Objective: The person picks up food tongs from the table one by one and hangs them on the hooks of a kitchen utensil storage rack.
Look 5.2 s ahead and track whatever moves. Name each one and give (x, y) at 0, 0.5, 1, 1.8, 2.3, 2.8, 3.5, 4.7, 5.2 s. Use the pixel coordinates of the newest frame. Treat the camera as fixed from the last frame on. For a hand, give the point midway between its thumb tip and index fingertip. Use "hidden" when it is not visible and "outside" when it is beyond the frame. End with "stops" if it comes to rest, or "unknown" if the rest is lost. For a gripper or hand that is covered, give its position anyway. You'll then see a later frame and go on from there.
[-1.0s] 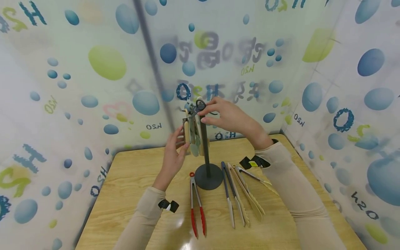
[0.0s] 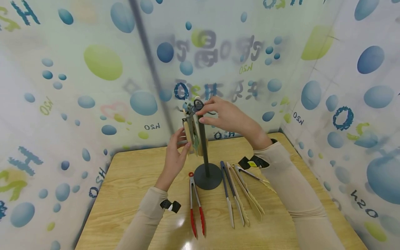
left hand: (184, 134) (183, 134) (184, 134) (179, 137) (171, 154) (187, 176) (193, 189) stops

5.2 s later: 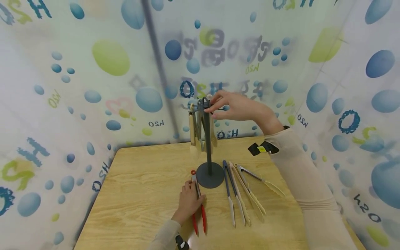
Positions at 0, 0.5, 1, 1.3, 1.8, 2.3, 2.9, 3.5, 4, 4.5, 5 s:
red silicone tongs: (198, 202) (198, 203) (197, 203) (197, 202) (193, 199) (188, 195) (180, 172) (179, 148) (181, 140) (182, 140) (185, 140)
left hand: (197, 189) (197, 188) (195, 189) (194, 187) (189, 184) (185, 181) (177, 161) (176, 140) (178, 134) (180, 134) (183, 134)

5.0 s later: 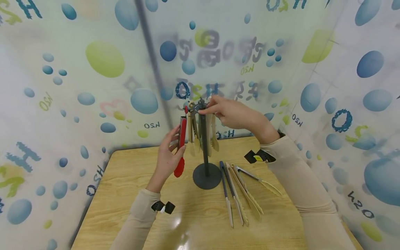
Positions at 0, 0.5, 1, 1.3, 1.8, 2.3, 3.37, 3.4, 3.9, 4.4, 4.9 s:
red silicone tongs: (182, 141) (183, 141) (188, 140) (190, 139) (189, 138) (189, 137) (194, 141) stops
left hand: (179, 136) (181, 136) (185, 136) (186, 136) (186, 136) (184, 133) (202, 108) stops
right hand: (204, 112) (203, 112) (204, 112) (204, 112) (204, 112) (204, 112) (203, 116) (203, 116) (203, 117) (225, 120) (240, 164)

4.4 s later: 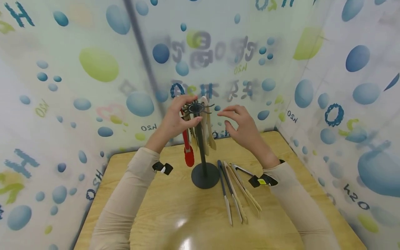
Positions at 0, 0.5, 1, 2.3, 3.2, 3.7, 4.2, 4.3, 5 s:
pale yellow and steel tongs: (249, 181) (249, 181) (252, 184) (252, 183) (247, 180) (242, 163) (239, 144) (237, 141) (227, 134)
left hand: (196, 107) (196, 107) (197, 107) (201, 112) stops
right hand: (218, 119) (237, 163) (236, 176) (240, 178) (238, 164) (236, 145) (232, 124) (231, 122) (221, 115)

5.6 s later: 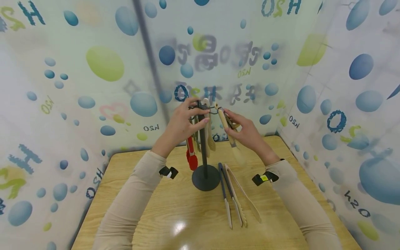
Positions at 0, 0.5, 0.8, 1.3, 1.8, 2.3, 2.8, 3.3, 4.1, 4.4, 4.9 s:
pale yellow and steel tongs: (229, 136) (227, 137) (226, 137) (223, 138) (221, 138) (219, 138) (216, 137) stops
right hand: (222, 119) (220, 120) (219, 121) (218, 122) (216, 123) (216, 122) (214, 122) (213, 122) (232, 147) (231, 169) (232, 180)

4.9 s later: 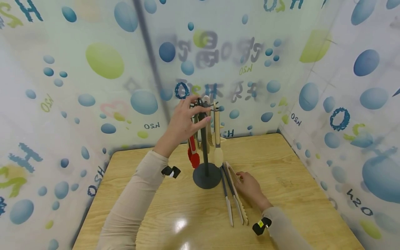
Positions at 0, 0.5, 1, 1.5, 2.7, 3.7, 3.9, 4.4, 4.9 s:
pale pink tongs: (240, 193) (239, 193) (240, 192) (239, 193) (248, 162) (245, 143) (243, 140) (240, 137) (236, 136)
right hand: (233, 179) (232, 178) (233, 178) (232, 179) (241, 143) (239, 124) (237, 122) (233, 120) (230, 120)

